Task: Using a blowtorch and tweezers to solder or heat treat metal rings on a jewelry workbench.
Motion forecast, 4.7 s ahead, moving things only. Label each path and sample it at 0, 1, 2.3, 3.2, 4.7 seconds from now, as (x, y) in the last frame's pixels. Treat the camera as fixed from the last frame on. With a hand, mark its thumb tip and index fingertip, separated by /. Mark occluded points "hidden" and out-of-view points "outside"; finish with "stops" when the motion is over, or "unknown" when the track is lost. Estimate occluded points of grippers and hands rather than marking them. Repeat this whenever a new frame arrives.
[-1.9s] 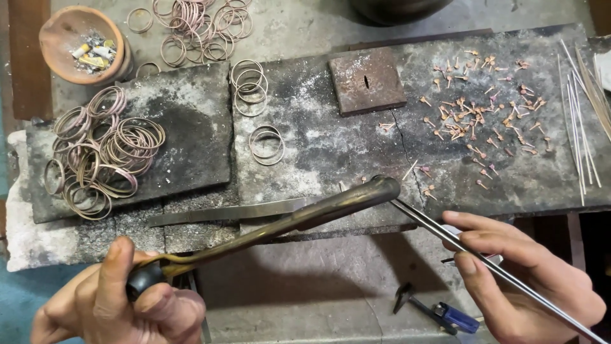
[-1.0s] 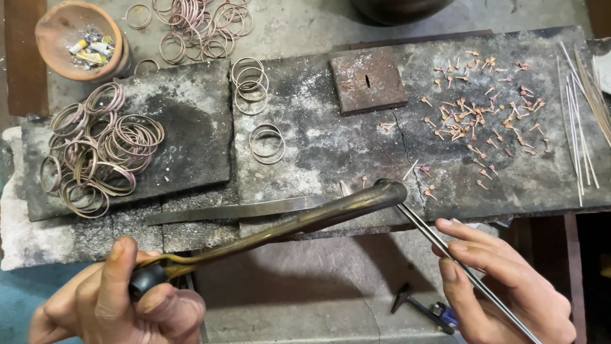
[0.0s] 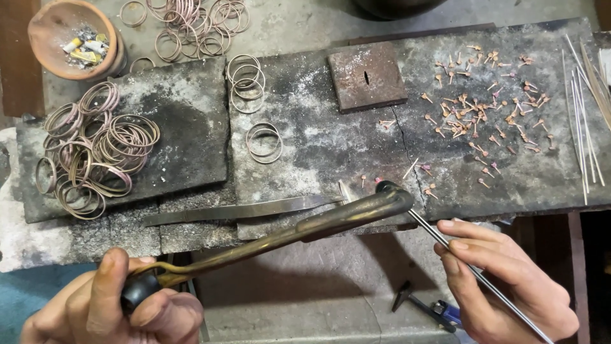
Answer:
brass blowtorch: (272, 241) (272, 242) (274, 242) (221, 224) (206, 236)
long steel tweezers: (479, 275) (475, 276) (464, 278) (460, 266) (447, 269)
left hand: (141, 305)/(108, 254) (147, 305)/(109, 253) (148, 307)/(113, 253) (136, 319)/(100, 298) (73, 321)/(57, 261)
right hand: (445, 256)/(453, 246) (447, 256)/(452, 249) (442, 260)/(445, 249) (442, 257)/(446, 245) (447, 261)/(438, 249)

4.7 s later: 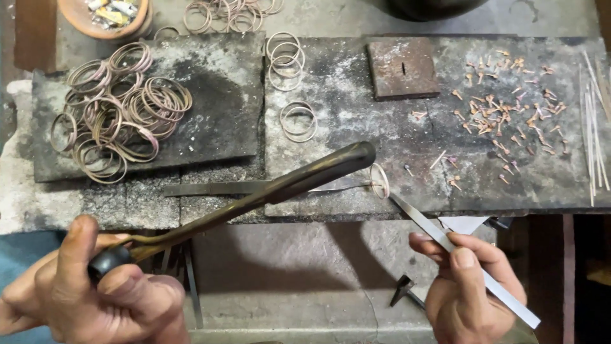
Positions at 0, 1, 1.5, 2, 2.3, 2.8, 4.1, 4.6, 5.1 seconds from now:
brass blowtorch: (239, 207) (256, 233) (261, 234) (255, 232) (255, 237) (256, 255) stops
long steel tweezers: (464, 259) (464, 257) (479, 252) (490, 243) (485, 240) (478, 243) (472, 235) stops
tiny copper stud pin: (391, 169) (391, 169) hidden hidden hidden hidden (378, 188) stops
left hand: (107, 279)/(86, 218) (108, 283)/(90, 229) (110, 297)/(76, 237) (105, 302)/(101, 284) (91, 307)/(46, 248) (86, 272)/(114, 305) (122, 300)/(114, 293) (125, 303)/(110, 293) (139, 292)/(108, 296)
right hand: (464, 251)/(455, 240) (447, 244)/(461, 238) (464, 238)/(479, 239) (474, 243)/(487, 230) (465, 241)/(477, 227) (465, 244)/(477, 234) (463, 238)/(474, 229) stops

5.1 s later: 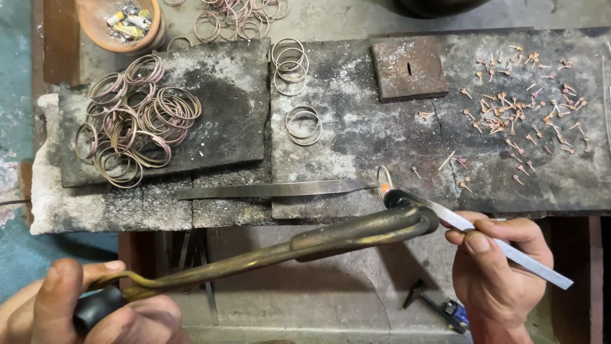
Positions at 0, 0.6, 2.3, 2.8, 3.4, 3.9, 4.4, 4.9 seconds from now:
brass blowtorch: (267, 255) (269, 256) (254, 241) (225, 223) (230, 130) (383, 102) (386, 86) (379, 103)
long steel tweezers: (487, 238) (487, 237) (488, 238) (486, 237) (473, 242) (476, 252) (435, 277) (472, 264)
left hand: (155, 291)/(127, 294) (142, 295)/(116, 294) (104, 320)/(52, 282) (65, 295)/(74, 301) (111, 223)/(71, 199) (300, 197)/(289, 172) stops
right hand: (475, 241)/(487, 231) (474, 241)/(488, 230) (473, 242)/(487, 230) (480, 242)/(487, 228) (439, 235)/(457, 218) (443, 234)/(453, 226) (418, 254)/(432, 249) (462, 250)/(460, 245)

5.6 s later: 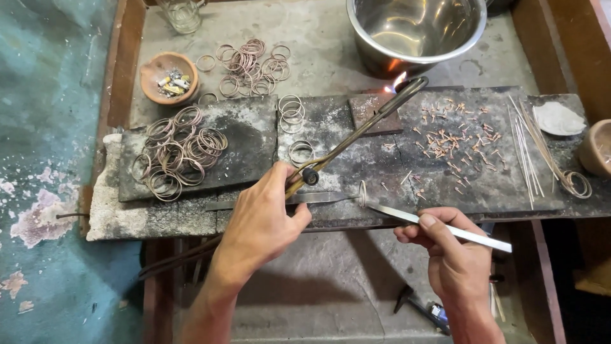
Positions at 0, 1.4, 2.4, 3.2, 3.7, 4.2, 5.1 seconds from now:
brass blowtorch: (355, 136) (245, 178) (264, 223) (270, 228) (271, 228) (271, 227) (269, 221)
long steel tweezers: (438, 226) (487, 216) (442, 244) (446, 227) stops
left hand: (303, 204)/(294, 187) (194, 241)/(172, 222) (180, 265)/(154, 231) (182, 272)/(154, 231) (181, 272)/(151, 231) (184, 268)/(156, 227) (183, 267)/(149, 230)
right hand: (423, 219)/(420, 218) (468, 199)/(467, 198) (425, 234)/(433, 230) (433, 230)/(441, 221) (433, 231)/(441, 220) (433, 231)/(441, 221) (438, 231)/(447, 221)

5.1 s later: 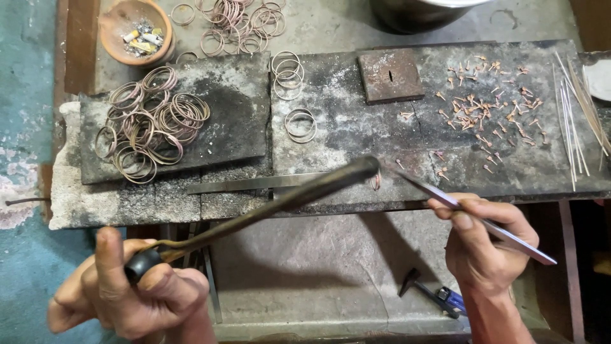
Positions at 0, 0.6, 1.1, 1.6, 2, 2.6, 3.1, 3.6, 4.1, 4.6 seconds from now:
brass blowtorch: (260, 213) (234, 186) (236, 187) (240, 191) (241, 190) (237, 194) (237, 195) (259, 214) (243, 203) (264, 220)
long steel tweezers: (474, 216) (504, 221) (481, 239) (478, 225) (473, 227) (457, 217) (454, 219) (479, 253) (429, 243) (470, 227)
tiny copper stud pin: (400, 163) (400, 163) (400, 163) (380, 181) (379, 180) hidden hidden hidden hidden (386, 181)
left hand: (149, 277)/(103, 230) (139, 265)/(91, 220) (142, 262)/(97, 218) (141, 262)/(99, 216) (141, 262)/(99, 216) (134, 266)/(96, 220) (136, 267)/(97, 219) (151, 274)/(115, 224) (141, 268)/(103, 221) (152, 275)/(121, 223)
right hand: (459, 220)/(470, 209) (485, 199)/(492, 197) (455, 221)/(462, 213) (444, 224)/(450, 212) (439, 224)/(445, 212) (445, 207)/(439, 202) (443, 210)/(439, 203) (461, 239)/(470, 237) (418, 238)/(419, 225) (459, 229)/(463, 215)

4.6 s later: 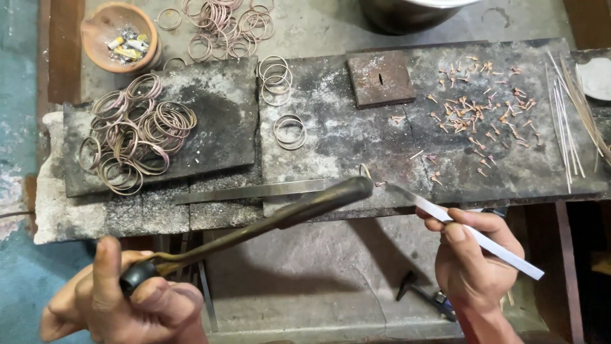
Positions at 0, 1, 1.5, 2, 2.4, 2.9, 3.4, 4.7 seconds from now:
brass blowtorch: (253, 228) (258, 234) (260, 235) (259, 239) (263, 246) stops
left hand: (134, 291)/(102, 237) (125, 292)/(84, 243) (130, 290)/(88, 242) (131, 292)/(85, 246) (142, 300)/(85, 252) (133, 297)/(85, 249) (145, 290)/(89, 253) (143, 292)/(96, 259)

